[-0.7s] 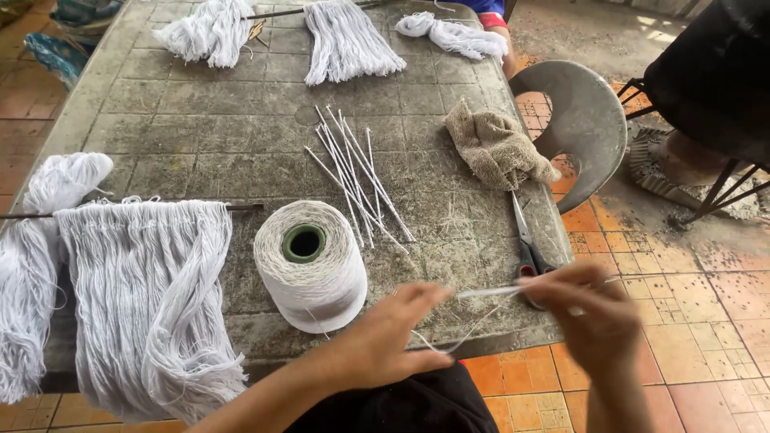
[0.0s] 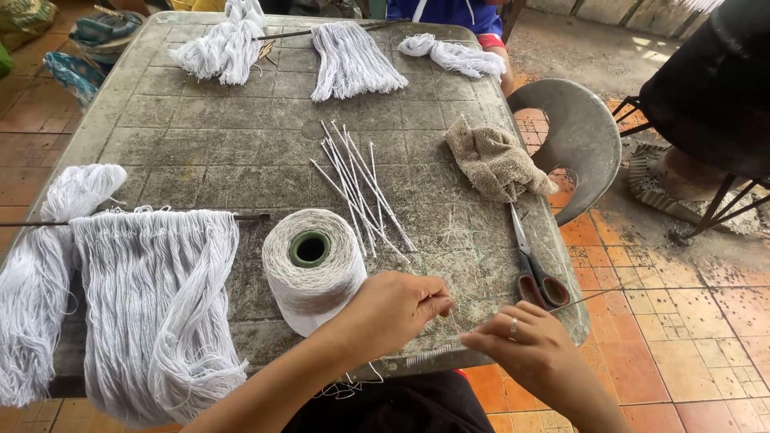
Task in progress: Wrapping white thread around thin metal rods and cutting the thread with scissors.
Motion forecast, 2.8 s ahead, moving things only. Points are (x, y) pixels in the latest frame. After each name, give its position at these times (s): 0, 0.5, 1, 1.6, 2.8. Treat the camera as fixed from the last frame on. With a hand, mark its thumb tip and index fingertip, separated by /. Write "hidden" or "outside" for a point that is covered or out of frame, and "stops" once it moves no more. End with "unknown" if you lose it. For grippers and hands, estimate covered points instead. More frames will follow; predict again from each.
thin metal rod wrapped with white thread: (515, 325) (529, 321) (513, 328) (458, 270) (462, 231)
left hand: (449, 305)/(443, 317) (467, 380)/(494, 364) (466, 412)/(463, 407) (463, 327)/(463, 326) (449, 316)/(452, 313)
right hand: (481, 335)/(463, 337) (476, 379)/(465, 376) (475, 401)/(470, 403) (456, 335)/(465, 332) (445, 341)/(448, 331)

